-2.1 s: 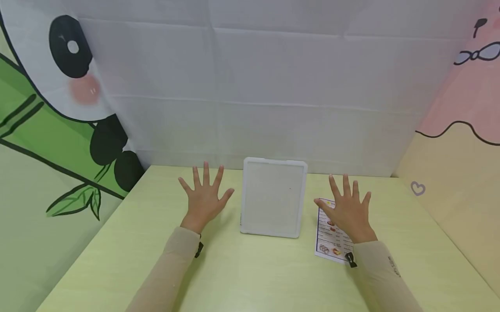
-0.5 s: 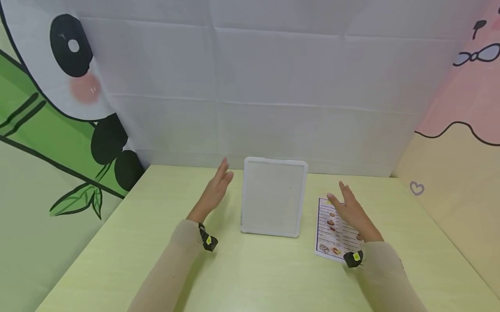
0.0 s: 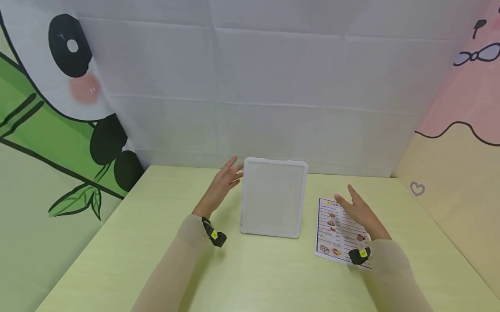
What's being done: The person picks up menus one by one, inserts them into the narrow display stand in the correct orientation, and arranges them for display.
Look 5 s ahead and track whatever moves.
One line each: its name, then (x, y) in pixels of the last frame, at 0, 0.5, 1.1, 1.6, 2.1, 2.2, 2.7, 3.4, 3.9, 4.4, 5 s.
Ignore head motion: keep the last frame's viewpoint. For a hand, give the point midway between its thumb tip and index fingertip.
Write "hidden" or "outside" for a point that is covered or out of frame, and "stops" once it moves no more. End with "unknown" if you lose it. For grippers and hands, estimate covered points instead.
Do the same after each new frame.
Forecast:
left hand: (229, 162) (237, 162) (241, 161) stops
right hand: (334, 189) (338, 194) (334, 211) (334, 217) (336, 219) (336, 219) (338, 218) (338, 217) (336, 215) (336, 214) (338, 212)

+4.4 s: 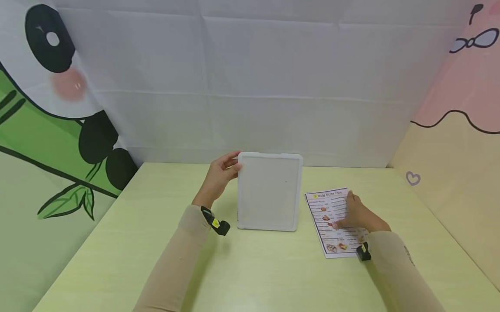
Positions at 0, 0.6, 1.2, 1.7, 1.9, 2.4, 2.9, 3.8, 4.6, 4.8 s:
printed dim sum menu sheet: (338, 223) (338, 221) (337, 219) (336, 217) (335, 215) (332, 213) (329, 208) (329, 197) (328, 185) (327, 183)
right hand: (333, 208) (335, 206) (340, 198) (341, 194) (340, 193) (338, 194) (336, 191) (337, 182) (338, 172) (336, 171)

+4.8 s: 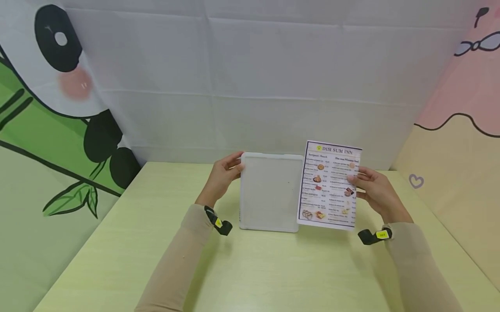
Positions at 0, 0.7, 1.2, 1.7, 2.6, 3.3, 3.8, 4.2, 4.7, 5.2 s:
printed dim sum menu sheet: (330, 185) (322, 176) (315, 171) (310, 166) (298, 153) (291, 144) (287, 138) (284, 134) (284, 128) (284, 120)
right hand: (339, 172) (331, 163) (325, 159) (319, 154) (308, 143) (301, 135) (298, 131) (296, 130) (296, 126) (296, 120)

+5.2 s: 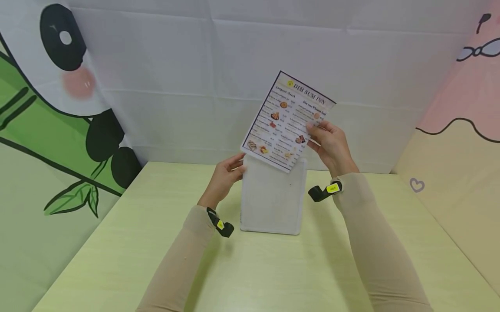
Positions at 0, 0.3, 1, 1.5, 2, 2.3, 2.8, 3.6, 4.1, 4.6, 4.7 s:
printed dim sum menu sheet: (287, 122) (286, 118) (287, 114) (286, 109) (282, 107) (282, 107) (278, 109) (279, 112) stops
right hand: (299, 122) (298, 119) (299, 115) (298, 108) (295, 106) (295, 106) (291, 107) (292, 109) stops

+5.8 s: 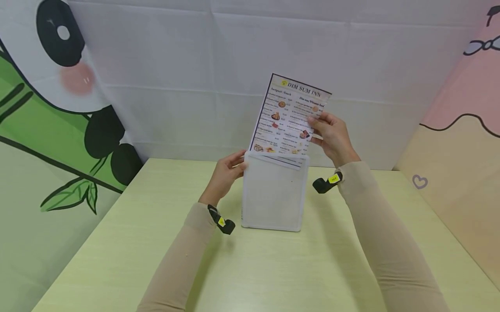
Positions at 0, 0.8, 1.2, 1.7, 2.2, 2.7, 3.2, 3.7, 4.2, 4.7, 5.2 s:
printed dim sum menu sheet: (288, 121) (287, 122) (286, 125) (285, 128) (283, 132) (284, 133) (283, 135) (282, 137) (282, 139) (281, 144) (279, 145)
right hand: (300, 116) (299, 115) (299, 116) (297, 120) (296, 121) (295, 123) (294, 125) (293, 127) (293, 129) stops

